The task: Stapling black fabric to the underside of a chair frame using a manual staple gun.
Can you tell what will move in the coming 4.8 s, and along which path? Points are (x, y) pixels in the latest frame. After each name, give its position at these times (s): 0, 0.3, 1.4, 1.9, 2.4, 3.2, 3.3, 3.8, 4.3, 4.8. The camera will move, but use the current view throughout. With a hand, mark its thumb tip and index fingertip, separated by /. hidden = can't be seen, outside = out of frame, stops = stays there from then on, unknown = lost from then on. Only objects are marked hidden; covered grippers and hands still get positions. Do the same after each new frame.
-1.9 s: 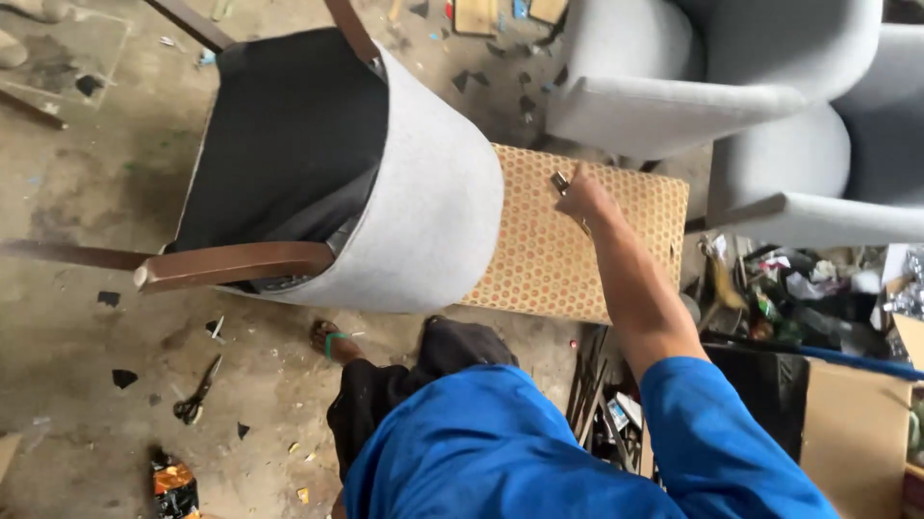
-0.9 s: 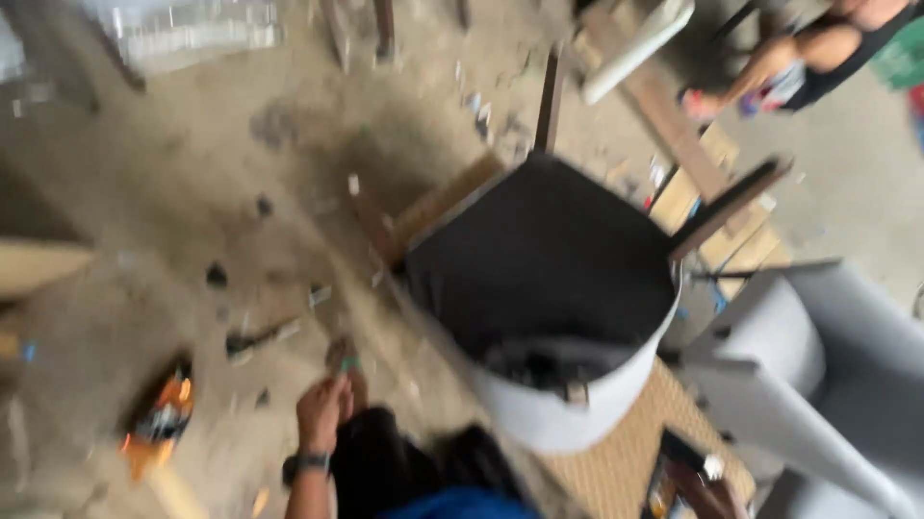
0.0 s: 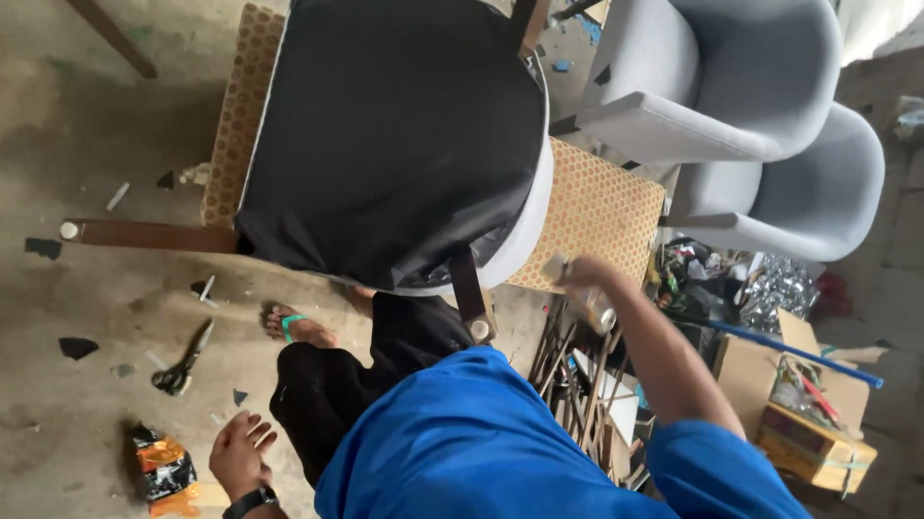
metal staple gun: (580, 291) (583, 328) (363, 311) (453, 224) (471, 175) (349, 236) (346, 240) (341, 259) (337, 246) (328, 254)
black fabric sheet: (393, 137) (393, 137) (291, 343) (280, 292) (340, 175) (309, 189) (309, 191) (310, 190) (306, 199) (313, 197)
left hand: (243, 413)/(250, 416) (267, 380)/(272, 381) (296, 491)/(299, 507) (293, 404)/(289, 423) (270, 288)/(277, 287) (309, 260)/(308, 277) (309, 256)/(306, 272) (310, 256)/(308, 277) (304, 262)/(297, 275) (312, 261)/(304, 273)
right hand: (554, 285)/(570, 280) (566, 325)/(585, 320) (370, 322)/(370, 307) (452, 248)/(436, 224) (457, 163)/(442, 142) (343, 223)/(347, 223) (348, 229)/(341, 227) (345, 254)/(335, 242) (340, 237)/(332, 233) (327, 243)/(321, 236)

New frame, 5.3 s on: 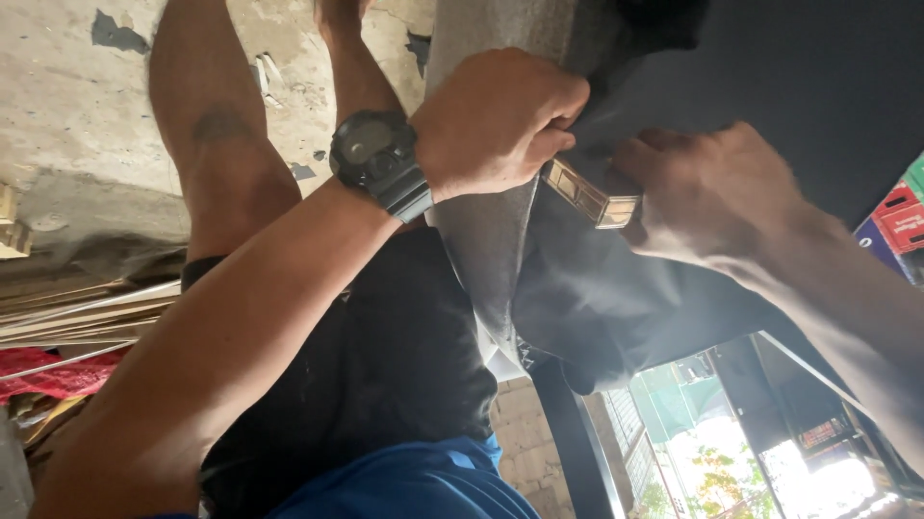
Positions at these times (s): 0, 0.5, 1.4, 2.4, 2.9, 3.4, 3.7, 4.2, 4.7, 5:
metal staple gun: (592, 195) (593, 209) (581, 227) (583, 218) (583, 221) (590, 237) (591, 239) (619, 170) (615, 140) (614, 141)
black fabric sheet: (722, 144) (727, 152) (713, 152) (722, 147) (723, 142) (744, 150) (745, 142) (740, 141) (729, 156) (732, 157)
left hand: (570, 141)/(541, 130) (571, 137)/(539, 125) (576, 140)/(544, 130) (572, 134)/(535, 123) (574, 139)/(541, 126) (617, 127)/(557, 109) (618, 100)/(568, 94) (603, 77)/(570, 79) (590, 82)/(566, 69) (589, 81)/(562, 78)
right hand: (624, 197)/(638, 182) (612, 201)/(626, 199) (624, 234)/(629, 223) (633, 212)/(588, 190) (639, 226)/(588, 182) (568, 256)/(583, 207) (638, 227)/(629, 226) (665, 164)/(678, 170) (638, 138)/(670, 133) (654, 144)/(672, 132)

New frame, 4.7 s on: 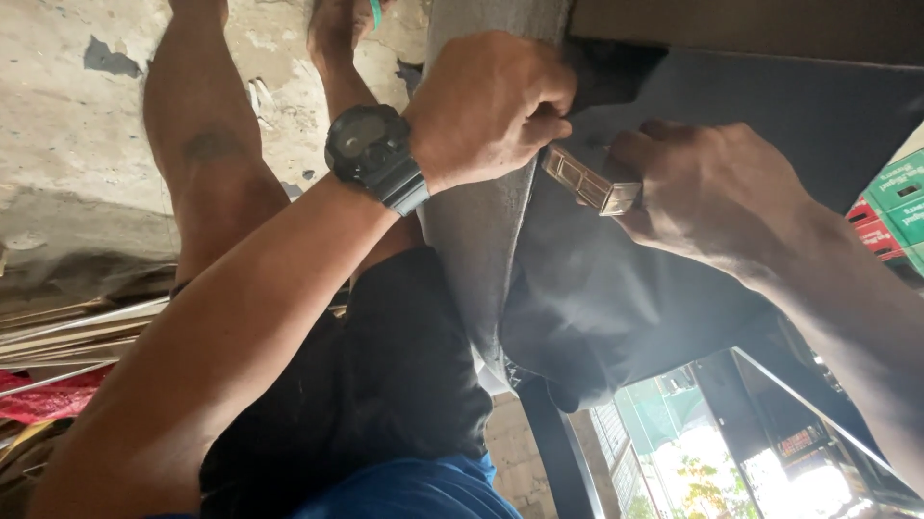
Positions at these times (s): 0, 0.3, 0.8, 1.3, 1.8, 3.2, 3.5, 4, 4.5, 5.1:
metal staple gun: (592, 180) (591, 180) (594, 179) (580, 199) (582, 198) (609, 190) (615, 145) (602, 135) (605, 149) (595, 151)
black fabric sheet: (693, 195) (697, 195) (704, 203) (697, 201) (710, 207) (703, 203) (692, 216) (676, 218) (684, 227) (679, 227)
left hand: (569, 130)/(547, 119) (568, 129)/(544, 126) (574, 118)/(544, 122) (571, 127)/(541, 122) (572, 126)/(547, 119) (590, 89)/(573, 75) (579, 85)/(571, 75) (573, 81)/(565, 66) (570, 81)/(560, 74) (575, 77)/(560, 66)
right hand: (612, 179)/(640, 175) (626, 184)/(642, 174) (608, 170)/(634, 181) (617, 191)/(619, 190) (600, 193)/(605, 197) (618, 197)/(638, 200) (632, 137)/(664, 146) (630, 118)/(653, 124) (603, 133)/(607, 121) (612, 150)/(635, 147)

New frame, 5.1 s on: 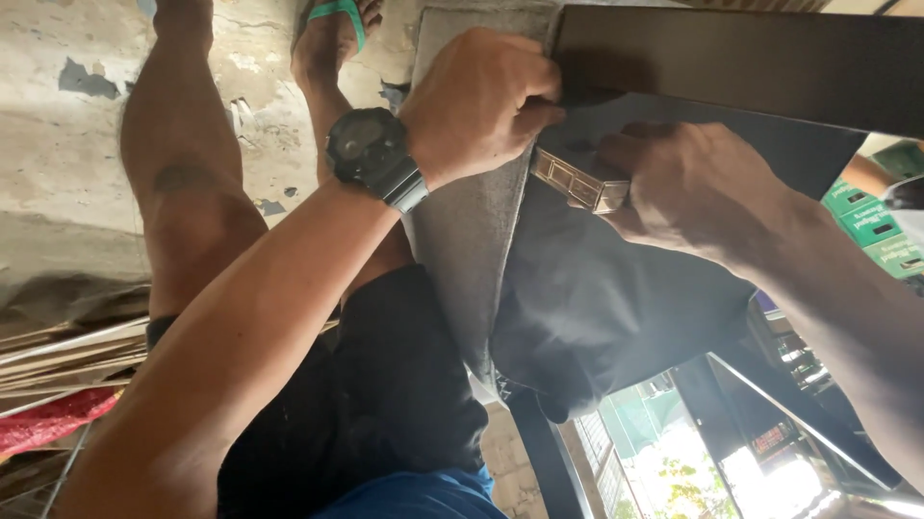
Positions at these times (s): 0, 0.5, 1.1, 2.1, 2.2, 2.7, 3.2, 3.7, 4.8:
metal staple gun: (580, 182) (579, 184) (668, 473) (495, 472) (513, 490) (719, 450) (624, 301) (617, 287) (565, 291)
black fabric sheet: (657, 248) (662, 250) (719, 303) (710, 301) (688, 283) (734, 319) (729, 272) (725, 272) (701, 273)
left hand: (561, 117)/(547, 108) (566, 118)/(550, 112) (513, 249)/(491, 238) (521, 239)/(486, 284) (532, 258)/(482, 197) (541, 280)/(523, 287) (533, 281)/(518, 290) (536, 278)/(522, 287) (516, 281)/(514, 291)
right hand: (596, 181)/(616, 178) (604, 194)/(615, 181) (665, 502)/(652, 481) (489, 466)/(481, 455) (514, 482)/(506, 471) (702, 460)/(697, 437) (613, 326)/(638, 302) (610, 308)/(639, 294) (578, 316)/(600, 300)

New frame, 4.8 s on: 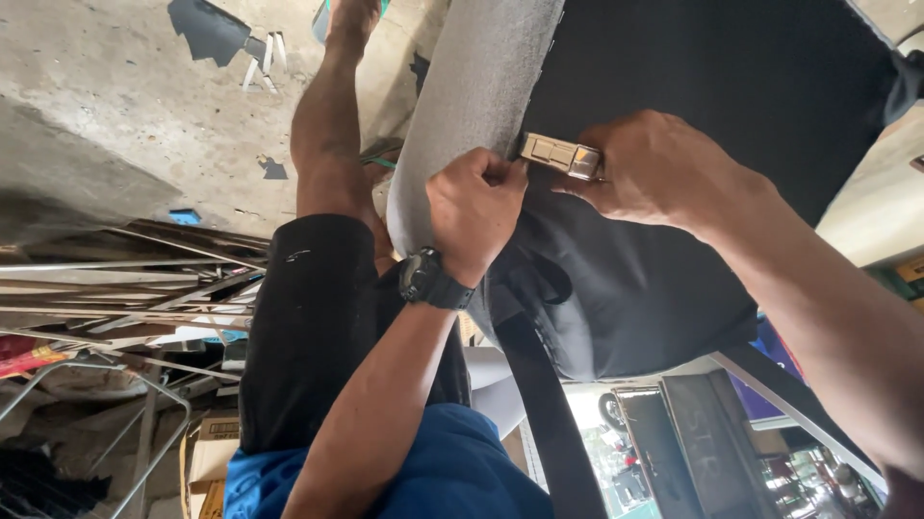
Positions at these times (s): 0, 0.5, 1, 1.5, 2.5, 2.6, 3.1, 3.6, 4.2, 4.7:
metal staple gun: (562, 156) (554, 150) (560, 153) (554, 149) (566, 149) (578, 152) (563, 129) stops
right hand: (572, 179)/(594, 175) (564, 173)/(585, 171) (563, 174)/(595, 182) (558, 169)/(591, 175) (564, 167)/(588, 162) (573, 176)/(601, 170) (559, 163)/(613, 168) (560, 150)/(593, 157) (558, 160)/(605, 158) (556, 159)/(593, 158)

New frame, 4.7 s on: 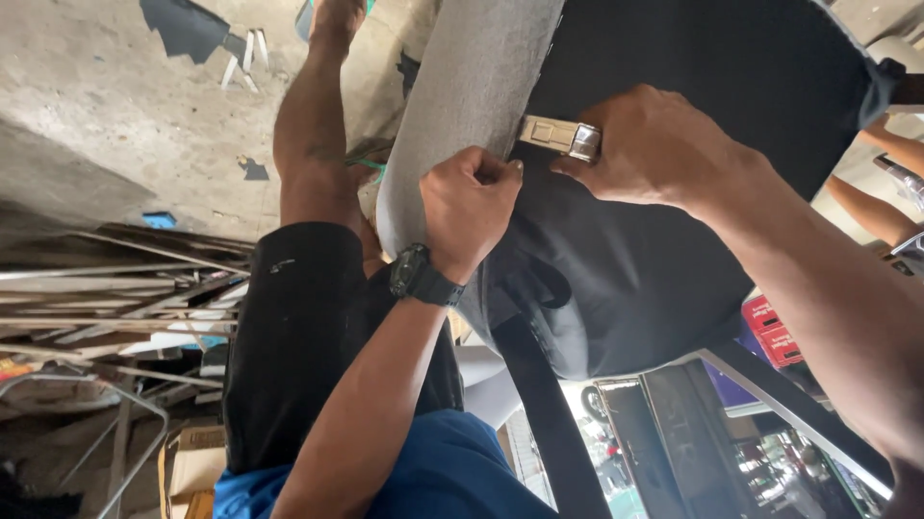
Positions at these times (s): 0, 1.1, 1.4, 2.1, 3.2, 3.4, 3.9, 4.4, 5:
metal staple gun: (560, 137) (575, 153) (582, 163) (566, 201) (537, 199) (542, 195) (559, 187) (548, 176) (567, 190)
black fabric sheet: (681, 151) (700, 174) (707, 175) (698, 166) (672, 164) (685, 164) (686, 168) (687, 157) (697, 171)
left hand: (514, 165)/(505, 186) (548, 200)/(506, 232) (546, 201)/(506, 217) (516, 208)/(505, 219) (502, 206)/(494, 216) (503, 203)/(492, 215) (501, 196)/(488, 208) (502, 199)/(491, 212) (512, 205)/(496, 213)
right hand: (558, 167)/(593, 166) (563, 186)/(607, 182) (574, 197)/(611, 191) (574, 226)/(587, 221) (559, 217)/(571, 218) (561, 212)/(573, 212) (555, 202)/(584, 198) (557, 191)/(584, 197) (577, 229)/(606, 217)

